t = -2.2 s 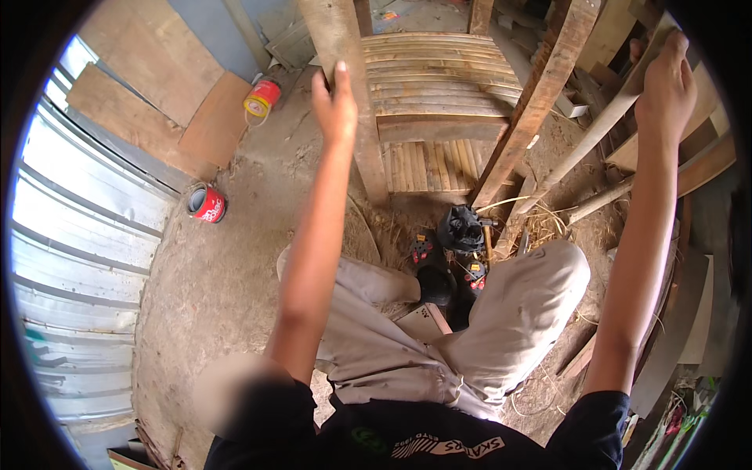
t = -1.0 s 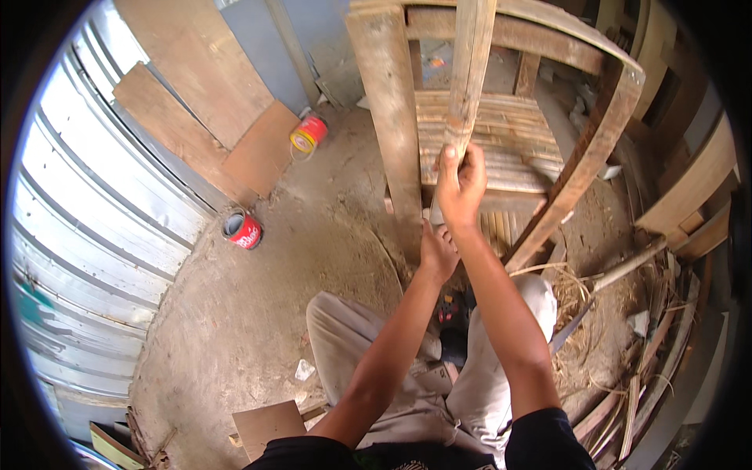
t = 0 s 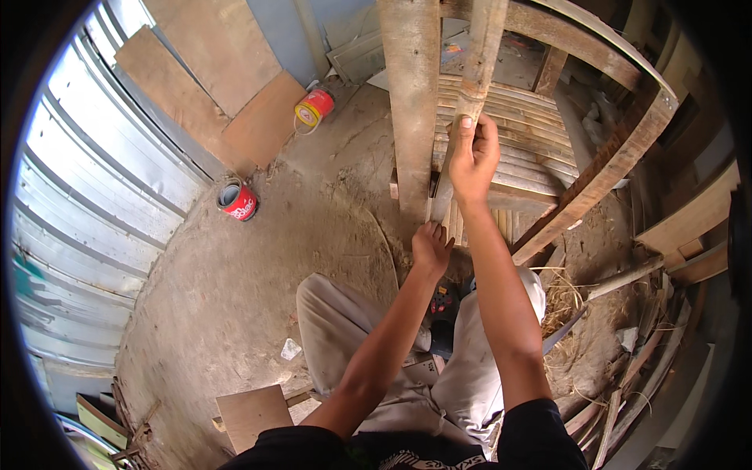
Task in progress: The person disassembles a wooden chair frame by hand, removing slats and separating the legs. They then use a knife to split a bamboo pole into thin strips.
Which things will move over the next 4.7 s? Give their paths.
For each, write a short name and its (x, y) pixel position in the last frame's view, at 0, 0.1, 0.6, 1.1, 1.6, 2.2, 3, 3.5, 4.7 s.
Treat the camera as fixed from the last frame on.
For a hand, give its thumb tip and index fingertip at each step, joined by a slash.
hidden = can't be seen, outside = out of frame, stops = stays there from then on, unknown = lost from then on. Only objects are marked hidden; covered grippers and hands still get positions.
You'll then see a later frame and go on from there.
long flat bamboo slat: (471, 100) (472, 102) (468, 102) (462, 110) (440, 104) (442, 104) (449, 94) (448, 52) (371, 96)
left hand: (426, 222)/(432, 220) (426, 218)/(434, 215) (428, 216)/(431, 215) (429, 213)/(434, 213) (428, 214)/(428, 213) (424, 223)/(432, 217) (392, 176)/(379, 159) (474, 32)/outside (459, 18)/outside
right hand: (465, 119)/(463, 112) (467, 121)/(464, 115) (463, 120)/(458, 120) (455, 129)/(456, 132) (450, 127)/(444, 122) (449, 126)/(442, 121) (451, 134)/(446, 131) (444, 128)/(440, 125) (422, 240)/(415, 246)

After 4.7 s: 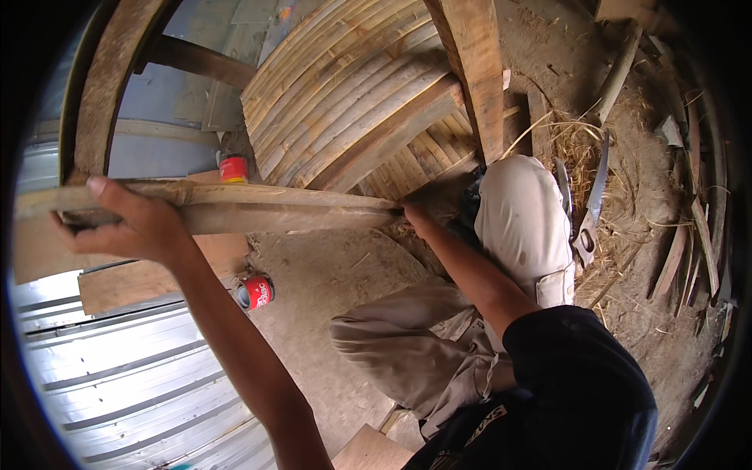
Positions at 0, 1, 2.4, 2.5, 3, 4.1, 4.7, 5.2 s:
long flat bamboo slat: (206, 193) (225, 220) (180, 209) (178, 210) (178, 206) (204, 173) (86, 351) outside
left hand: (99, 173)/(58, 210) (76, 231)/(65, 245) (79, 198)/(71, 220) (79, 197)/(70, 220) (85, 188)/(59, 228) (108, 177)/(65, 211) unknown
right hand: (401, 198)/(402, 204) (400, 209)/(401, 210) (398, 209)/(402, 206) (398, 209)/(402, 206) (396, 196)/(397, 199) (398, 201)/(400, 199) (366, 249)/(380, 203) (619, 34)/(613, 43)

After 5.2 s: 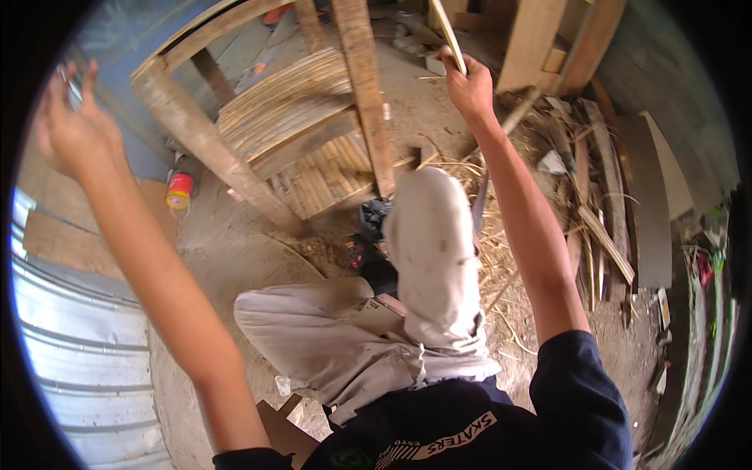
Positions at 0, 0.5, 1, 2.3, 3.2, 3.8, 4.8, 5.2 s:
long flat bamboo slat: (452, 45) (492, 188) (476, 170) stops
wooden frame with bamboo slat shelves: (288, 112) (288, 112) (284, 106) (268, 69) (270, 68) (259, 49) (261, 66) (264, 59)
right hand: (440, 62)/(445, 72) (488, 255)/(494, 264) (426, 187)/(421, 197) (321, 70)/(325, 81) (291, 94)/(282, 108) (285, 82)/(272, 98) (275, 70)/(257, 91) (280, 48)/(259, 68)

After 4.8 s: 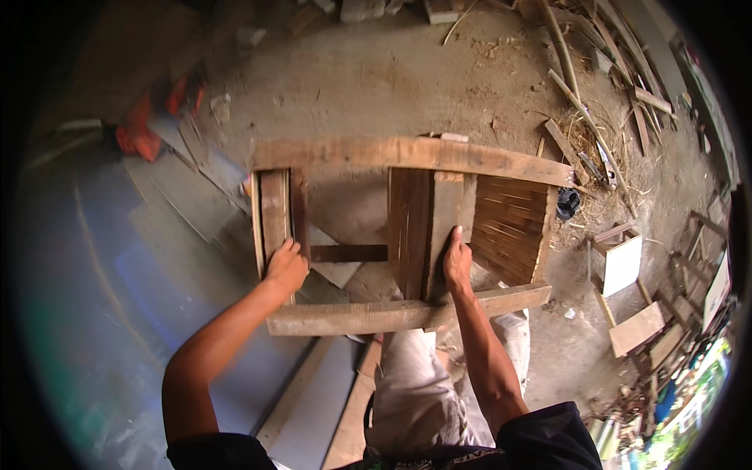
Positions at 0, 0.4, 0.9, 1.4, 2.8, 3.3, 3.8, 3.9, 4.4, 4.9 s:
wooden frame with bamboo slat shelves: (411, 233) (475, 244) (480, 205) (447, 199) (445, 196) (446, 191) (446, 191) (446, 191) (446, 191) (451, 202)
crumpled black cloth: hidden (406, 222) (406, 222) (406, 222) (415, 238) (442, 303) (477, 309) (475, 308) (434, 317) (437, 319)
left hand: (303, 270)/(297, 266) (354, 280)/(351, 275) (408, 298)/(392, 307) (418, 293)/(407, 309) (433, 283)/(429, 288) (445, 291)/(402, 291) (478, 335)/(471, 332) (469, 339)/(465, 337) (450, 334)/(450, 332) (434, 293)/(442, 289)
right hand: (459, 228)/(448, 252) (525, 243)/(512, 268) (495, 193)/(500, 221) (452, 187)/(473, 201) (418, 233)/(421, 226) (469, 350)/(474, 341) (486, 354)/(484, 347) (489, 344)/(487, 337) (568, 281)/(565, 280) (560, 213)/(553, 221)

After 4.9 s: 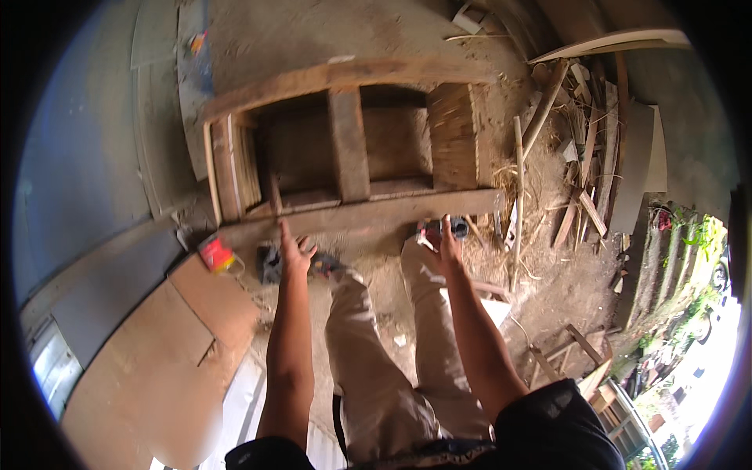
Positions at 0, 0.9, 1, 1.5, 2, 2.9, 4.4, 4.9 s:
wooden frame with bamboo slat shelves: (349, 150) (396, 175) (399, 177) (404, 171) (402, 164) (396, 183) (385, 147) (385, 147)
left hand: (279, 222)/(288, 229) (346, 259)/(357, 245) (352, 259)/(370, 252) (421, 249)/(398, 223) (404, 253)/(391, 218) (411, 248)/(391, 240) (429, 252)/(420, 246) (473, 269)/(464, 256)
right hand: (448, 219)/(435, 228) (504, 212)/(492, 217) (507, 212)/(493, 219) (477, 239)/(485, 212) (476, 224)/(474, 209) (495, 218)/(499, 218) (468, 247)/(470, 239) (463, 226)/(464, 220)

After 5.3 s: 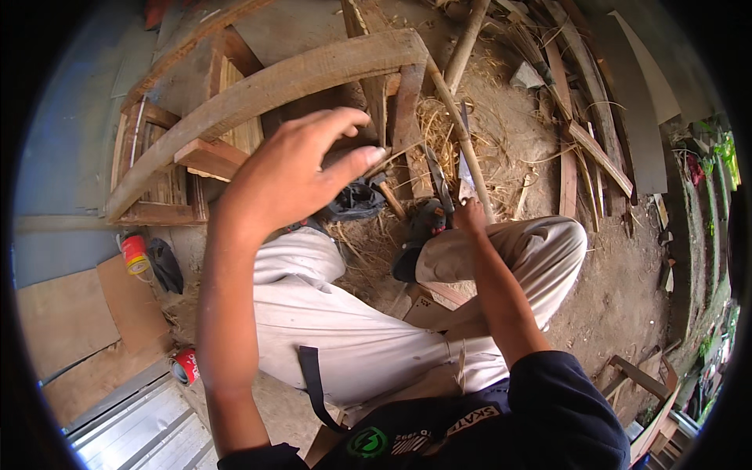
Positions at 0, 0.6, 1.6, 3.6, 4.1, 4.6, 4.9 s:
long flat bamboo slat: (465, 147) (465, 147) (513, 59) (468, 185) stops
thick round bamboo pole: (465, 45) (465, 45) (465, 45) (463, 41) (475, 27) outside (237, 17)
left hand: (376, 163)/(364, 126) (360, 201)/(340, 171) (407, 194)/(391, 164) (292, 80)/(282, 88) (309, 67)/(290, 82) (337, 61)/(285, 6) (294, 41)/outside
right hand: (459, 205)/(467, 205) (447, 194)/(463, 189) (513, 106)/(510, 113) (439, 94)/(458, 102) (488, 51)/(480, 57) (528, 75)/(540, 47) (427, 31)/outside

